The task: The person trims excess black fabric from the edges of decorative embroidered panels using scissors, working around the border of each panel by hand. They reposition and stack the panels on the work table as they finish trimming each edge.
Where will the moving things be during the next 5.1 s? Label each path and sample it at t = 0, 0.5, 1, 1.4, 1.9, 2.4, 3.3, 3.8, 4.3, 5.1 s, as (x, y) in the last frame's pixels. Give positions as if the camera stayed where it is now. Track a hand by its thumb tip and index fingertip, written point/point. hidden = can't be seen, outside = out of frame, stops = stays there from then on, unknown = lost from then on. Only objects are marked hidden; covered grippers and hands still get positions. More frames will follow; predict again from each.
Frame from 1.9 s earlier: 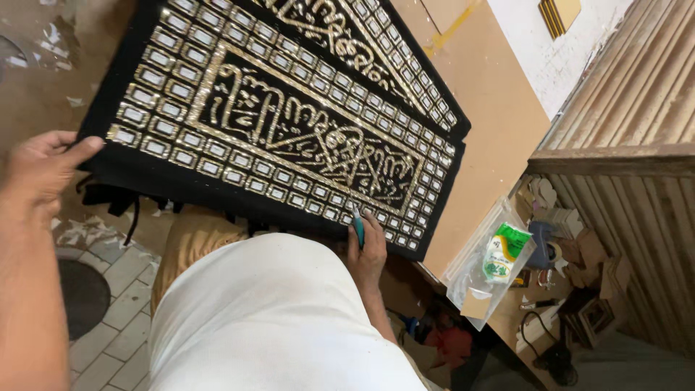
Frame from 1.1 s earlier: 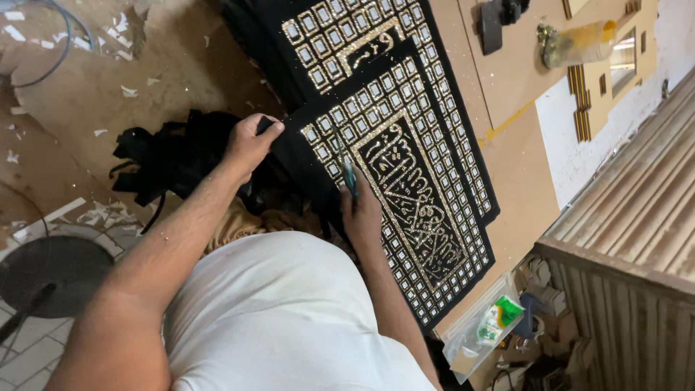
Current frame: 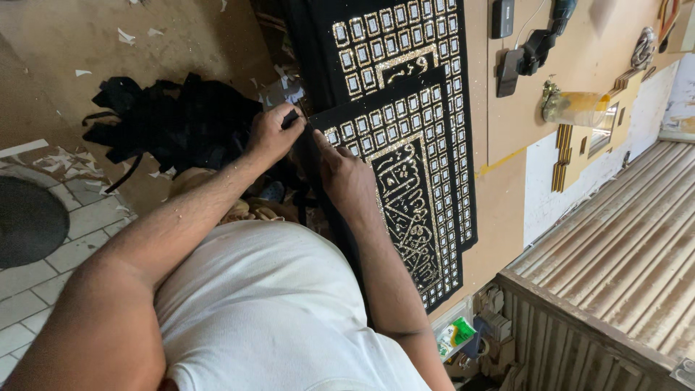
black panel with gold calligraphy: (406, 217) (405, 215) (404, 215) (405, 214) (402, 211) (403, 208) (389, 202) (389, 202) (389, 202) (414, 211)
teal-handled cutter: (313, 130) (303, 116) (322, 140) (307, 121) (348, 193) (305, 130) (327, 194) (349, 292) outside (340, 385)
long black fabric strip: hidden hidden hidden hidden hidden hidden (284, 165) (292, 230) (298, 286) hidden
left hand: (305, 117)/(302, 114) (302, 116)/(300, 113) (306, 115)/(303, 112) (303, 116)/(299, 116) (295, 112)/(291, 113) (295, 112)/(290, 110) (244, 98)/(243, 97) unknown
right hand: (324, 160)/(317, 129) (313, 140)/(307, 115) (329, 171)/(324, 139) (318, 149)/(310, 122) (353, 220)/(351, 193) (315, 162)/(308, 131) (338, 221)/(332, 195) (355, 316)/(352, 295) outside outside/(348, 383)

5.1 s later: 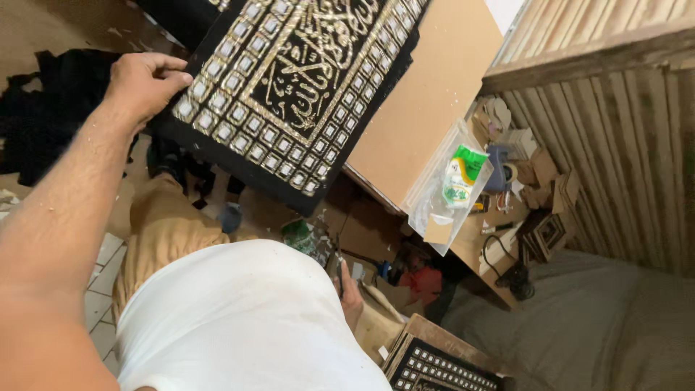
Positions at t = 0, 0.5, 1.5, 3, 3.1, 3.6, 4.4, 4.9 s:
black panel with gold calligraphy: (326, 38) (349, 50) (347, 49) (347, 49) (347, 49) (347, 49) (327, 75) (371, 118)
teal-handled cutter: (339, 266) (267, 147) (150, 50) (251, 177) (246, 179) (345, 291) (299, 201) (339, 275)
short black fabric strip: hidden hidden (202, 132) (253, 188) (251, 192) (216, 168) hidden hidden
left hand: (190, 82)/(183, 54) (142, 37)/(148, 39) (138, 32)/(135, 35) (238, 165)/(235, 166) (238, 166)/(236, 167) (232, 175)/(216, 148) (197, 170)/(197, 177) (173, 158)/(191, 135)
right hand: (334, 279)/(346, 260) (269, 155)/(268, 129) (175, 84)/(149, 44) (270, 200)/(251, 175) (266, 196)/(246, 172) (339, 296)/(348, 279) (273, 193)/(288, 192) (317, 266)/(341, 253)

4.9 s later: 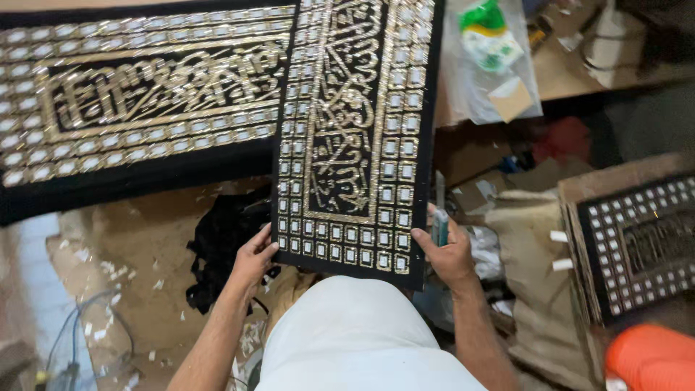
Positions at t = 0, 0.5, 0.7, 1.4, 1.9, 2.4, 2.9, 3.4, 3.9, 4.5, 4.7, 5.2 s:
black panel with gold calligraphy: (350, 98) (650, 156) outside outside (677, 206) (677, 206) hidden hidden hidden hidden hidden hidden
black panel with gold calligraphy: (190, 87) (190, 87) (190, 87) (190, 87) (190, 87) (190, 87) (170, 83) (191, 104) (182, 104) (189, 110) (208, 112) (199, 113)
teal-handled cutter: (440, 223) (598, 334) (641, 350) (578, 281) (597, 271) (468, 190) (365, 125) (278, 107) (262, 101) (266, 105) (274, 105) (235, 105)
left hand: (279, 243)/(275, 221) (448, 203)/(457, 184) (513, 208)/(522, 194) (460, 217)/(456, 215) (381, 211)/(380, 210) (254, 147)/(245, 137) (247, 154)/(220, 124) (262, 172)/(240, 146) (47, 192)/(24, 192) (9, 201)/(16, 201) (38, 210)/(48, 212) (25, 219)/(33, 217)
right hand: (417, 231)/(426, 206) (581, 319)/(592, 316) (623, 333)/(625, 338) (569, 281)/(598, 273) (571, 258)/(615, 260) (453, 187)/(475, 178) (354, 130)/(365, 112) (272, 115)/(271, 96) (255, 109)/(257, 87) (255, 113)/(257, 89) (261, 108)/(265, 86) (219, 107)/(229, 102)

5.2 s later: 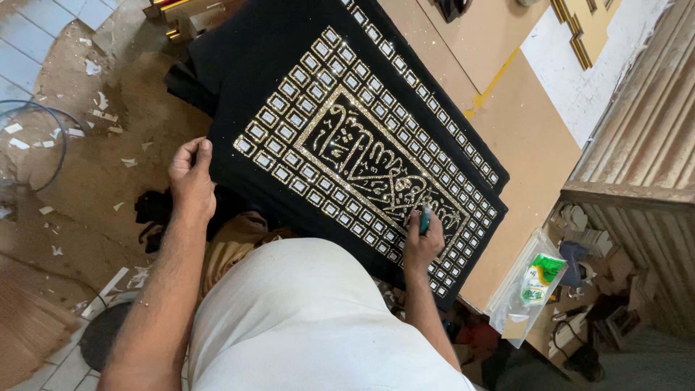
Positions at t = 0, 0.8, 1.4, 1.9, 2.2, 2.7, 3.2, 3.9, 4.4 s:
teal-handled cutter: (425, 219) (216, 145) (213, 152) (205, 152) (221, 163) (206, 154) (257, 179) (269, 176) (236, 177)
long black fabric strip: hidden hidden hidden hidden hidden hidden (237, 184) (236, 203) (228, 196)
left hand: (207, 138)/(208, 137) (202, 143)/(206, 145) (198, 142)/(200, 144) (199, 143)/(198, 142) (199, 146)/(199, 144) (198, 143)/(198, 144) (185, 145)/(189, 147) (163, 163)/(168, 162) (162, 165)/(168, 164)
right hand: (415, 209)/(420, 208) (239, 171)/(217, 138) (242, 169)/(215, 148) (220, 162)/(208, 146) (255, 186)/(222, 160) (209, 158)/(213, 154) (280, 213)/(260, 176) (290, 192)/(263, 168) (265, 187)/(240, 169)

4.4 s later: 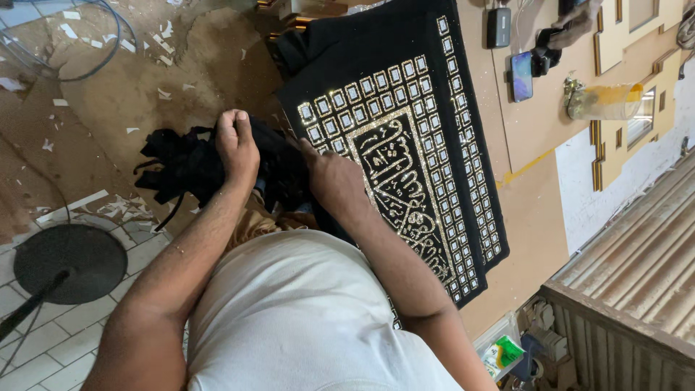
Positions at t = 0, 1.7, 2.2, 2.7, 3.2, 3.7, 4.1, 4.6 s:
black panel with gold calligraphy: (402, 201) (402, 201) (403, 218) (464, 249) (459, 243) (460, 241) stops
teal-handled cutter: (296, 143) (394, 368) outside outside outside (389, 292) (343, 228) (337, 225)
long black fabric strip: (282, 157) (268, 309) hidden hidden hidden hidden hidden hidden
left hand: (242, 100)/(244, 103) (236, 218)/(203, 213) (392, 300)/(387, 281) (423, 325)/(425, 315) (360, 245)/(357, 239) (345, 226)/(346, 224) (341, 218)/(344, 219) (338, 216)/(335, 217)
right hand: (317, 164)/(303, 138) outside/(399, 372) outside outside outside/(419, 389) (383, 299)/(396, 283) (347, 257)/(349, 233) (346, 250)/(342, 223)

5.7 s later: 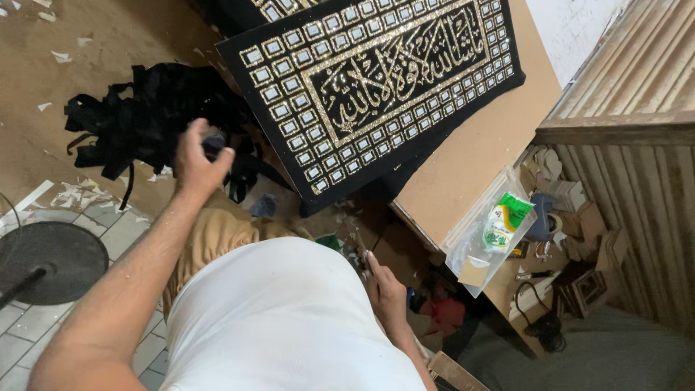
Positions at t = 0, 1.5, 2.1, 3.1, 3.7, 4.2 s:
black panel with gold calligraphy: (400, 71) (400, 71) (405, 79) (349, 63) (343, 52) (343, 52)
teal-handled cutter: (365, 255) (347, 249) (387, 250) (381, 130) outside outside
left hand: (232, 142)/(204, 108) (307, 206)/(304, 207) (327, 210)/(328, 207) outside outside outside
right hand: (367, 273)/(369, 252) (360, 269)/(350, 248) (381, 257)/(396, 239) (370, 126)/(389, 121) (198, 17)/outside (199, 38)/outside

